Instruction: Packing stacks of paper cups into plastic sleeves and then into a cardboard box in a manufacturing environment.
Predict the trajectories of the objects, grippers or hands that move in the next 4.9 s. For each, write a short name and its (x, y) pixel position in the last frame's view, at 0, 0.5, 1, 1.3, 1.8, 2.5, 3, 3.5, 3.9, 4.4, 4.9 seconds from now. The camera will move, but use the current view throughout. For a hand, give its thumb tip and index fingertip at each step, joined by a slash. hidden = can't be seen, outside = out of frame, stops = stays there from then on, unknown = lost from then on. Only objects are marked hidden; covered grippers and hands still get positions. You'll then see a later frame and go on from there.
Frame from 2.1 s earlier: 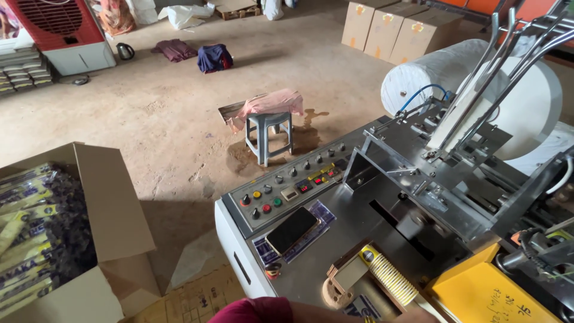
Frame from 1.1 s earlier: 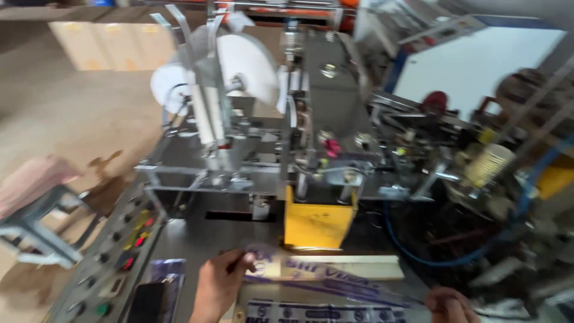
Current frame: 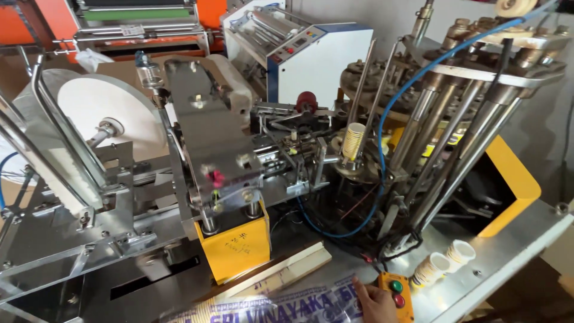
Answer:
clear plastic sleeve with purple print: (274, 310) outside outside outside outside outside outside outside outside outside outside
right hand: (355, 280)/(355, 295) outside outside outside outside outside outside outside outside outside unknown

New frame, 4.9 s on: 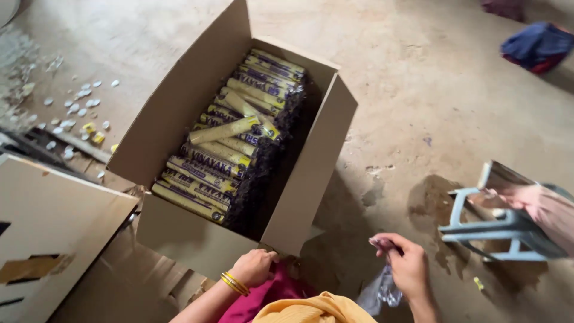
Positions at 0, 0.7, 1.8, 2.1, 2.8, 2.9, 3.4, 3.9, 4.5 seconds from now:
clear plastic sleeve with purple print: (384, 283) (333, 191) (281, 149) (270, 146) (274, 159) (277, 160) (290, 155) stops
yellow paper cup stack: (224, 130) (224, 127) (224, 120) (214, 127) (213, 123) (214, 123) (204, 119) stops
left hand: (273, 278)/(273, 262) (236, 129)/(216, 127) (278, 165)/(273, 162) (252, 135)/(250, 134) (225, 128)/(210, 122) (228, 129)/(211, 123) (271, 175)/(263, 167) (271, 220)/(273, 219) (243, 204)/(242, 201)
right hand: (386, 241)/(377, 237) (330, 180)/(331, 185) (234, 137)/(236, 138) (228, 135)/(230, 139) (263, 155)/(253, 151) (265, 155)/(260, 153) (283, 151)/(284, 152) (285, 152)/(286, 154) (283, 153)/(287, 155)

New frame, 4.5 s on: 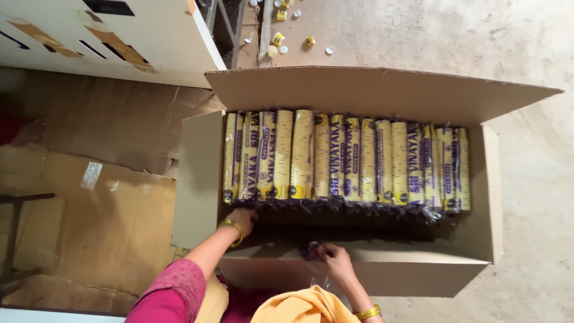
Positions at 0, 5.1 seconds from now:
left hand: (251, 224)/(256, 220) outside

